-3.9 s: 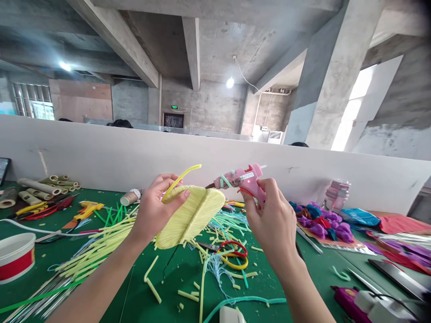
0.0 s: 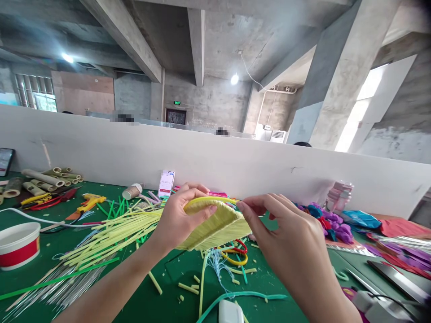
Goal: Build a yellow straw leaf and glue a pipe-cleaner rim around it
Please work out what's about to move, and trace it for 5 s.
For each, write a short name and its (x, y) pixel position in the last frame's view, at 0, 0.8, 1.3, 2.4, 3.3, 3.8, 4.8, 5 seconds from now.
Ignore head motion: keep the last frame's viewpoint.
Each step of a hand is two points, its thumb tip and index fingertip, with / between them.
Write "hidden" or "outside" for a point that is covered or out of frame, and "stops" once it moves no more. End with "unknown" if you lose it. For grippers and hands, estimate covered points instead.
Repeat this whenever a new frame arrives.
yellow straw leaf with green stem: (214, 226) (212, 225) (210, 224) (210, 217) (209, 227) (213, 233) stops
left hand: (216, 206)/(214, 204) (214, 204)/(212, 202) (211, 202)/(209, 202) (203, 198)/(207, 192) (205, 197)/(204, 192) (207, 196)/(207, 198) stops
right hand: (246, 202)/(245, 210) (241, 206)/(238, 211) (242, 208)/(238, 210) (241, 204)/(235, 206) (241, 204)/(236, 205) (240, 200)/(238, 209) (242, 203)/(226, 202) (238, 203)/(226, 203)

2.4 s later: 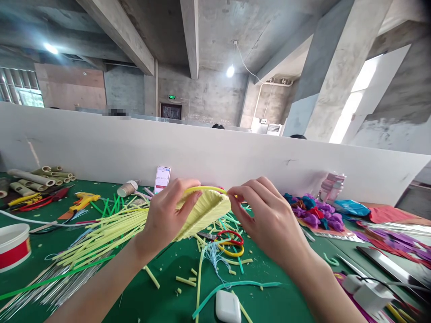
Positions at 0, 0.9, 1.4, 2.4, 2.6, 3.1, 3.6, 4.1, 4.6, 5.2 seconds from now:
yellow straw leaf with green stem: (203, 212) (203, 221) (207, 227) (204, 226) (204, 226) (204, 226) (204, 226) (203, 224) stops
right hand: (235, 197)/(229, 199) (235, 198)/(230, 198) (234, 193)/(232, 202) (236, 196)/(220, 195) (232, 196)/(220, 197) (232, 200)/(219, 198) (231, 203)/(220, 201) (232, 199)/(221, 199) (230, 200)/(218, 198) (231, 200)/(217, 199)

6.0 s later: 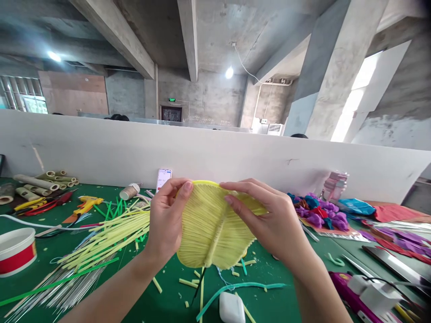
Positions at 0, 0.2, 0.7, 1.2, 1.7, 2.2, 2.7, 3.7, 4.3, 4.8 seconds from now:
yellow pipe-cleaner rim: (205, 182) (206, 181) (205, 185) (204, 186) (203, 187) (206, 188) (206, 189) (196, 189) stops
left hand: (191, 183)/(190, 185) (189, 181)/(192, 186) (195, 184)/(199, 185) (195, 188)/(199, 185) (199, 197)/(204, 184) (203, 193)/(206, 185) (200, 189)/(203, 189) (177, 176)/(178, 174) (162, 165)/(160, 189) (168, 171)/(166, 171)

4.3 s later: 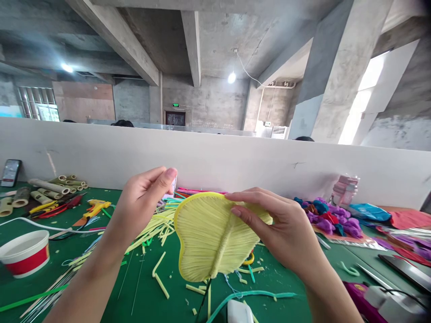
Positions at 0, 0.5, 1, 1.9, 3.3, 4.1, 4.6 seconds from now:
yellow pipe-cleaner rim: (203, 193) (203, 193) (203, 193) (205, 196) (212, 199) (209, 197) (209, 196)
left hand: (172, 171)/(170, 194) (178, 177)/(175, 177) (182, 179)/(175, 171) (214, 199)/(216, 195) (195, 185)/(219, 197) (224, 209)/(217, 183) (226, 205)/(216, 185)
right hand: (236, 208)/(227, 202) (236, 208)/(226, 200) (237, 208)/(226, 202) (234, 210)/(226, 198) (240, 208)/(230, 209) (241, 211)/(238, 205) (242, 211)/(234, 206)

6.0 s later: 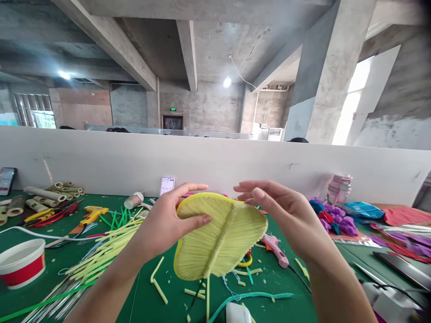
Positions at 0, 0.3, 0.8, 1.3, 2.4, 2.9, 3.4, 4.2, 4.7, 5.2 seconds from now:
yellow straw leaf with green stem: (219, 235) (200, 190) (214, 185) (207, 180) (175, 169) (161, 158) (163, 156) (163, 154) (164, 154) (166, 155)
yellow pipe-cleaner rim: (205, 195) (187, 185) (214, 235) (197, 242) (171, 226) (165, 221) (166, 224) (168, 228) (168, 230) (170, 233)
left hand: (214, 215)/(209, 190) (192, 200)/(192, 178) (201, 214)/(220, 195) (177, 179)/(190, 171) (161, 168)/(156, 156) (150, 166)/(139, 148) (153, 169)/(139, 145) (157, 173)/(144, 148) (156, 172)/(139, 145) (160, 173)/(144, 147)
right hand: (255, 192)/(242, 193) (263, 179)/(260, 200) (249, 183)/(235, 181) (251, 182)/(235, 176) (213, 220)/(209, 218) (225, 198)/(219, 199) (212, 209)/(211, 212) (214, 211)/(214, 212) (216, 215)/(215, 212) (219, 210)/(218, 212)

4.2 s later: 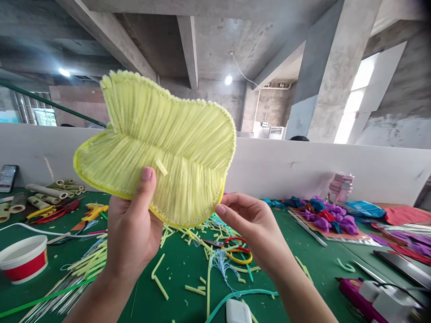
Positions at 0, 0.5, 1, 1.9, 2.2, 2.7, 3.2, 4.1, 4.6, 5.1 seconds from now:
yellow straw leaf with green stem: (164, 150) (165, 151) (167, 152) (173, 154) (168, 152) (159, 152) (167, 158) (178, 152) (183, 153) (188, 154)
yellow pipe-cleaner rim: (168, 224) (169, 227) (171, 229) (173, 233) (171, 231) (166, 221) (170, 221) (182, 197) (185, 197) (189, 199)
left hand: (158, 169)/(144, 144) (157, 168)/(139, 141) (161, 169)/(144, 143) (161, 173)/(143, 144) (158, 171)/(140, 144) (152, 166)/(141, 144) (160, 170)/(154, 153) (167, 168)/(162, 148) (168, 168)/(168, 153) (177, 174)/(171, 155)
right hand: (215, 208)/(215, 209) (217, 212)/(216, 209) (220, 207)/(219, 210) (234, 191)/(224, 198) (227, 200)/(221, 204) (203, 224)/(209, 221) (200, 222)/(203, 224) (210, 204)/(208, 208) (213, 199)/(210, 208) (214, 198)/(211, 209)

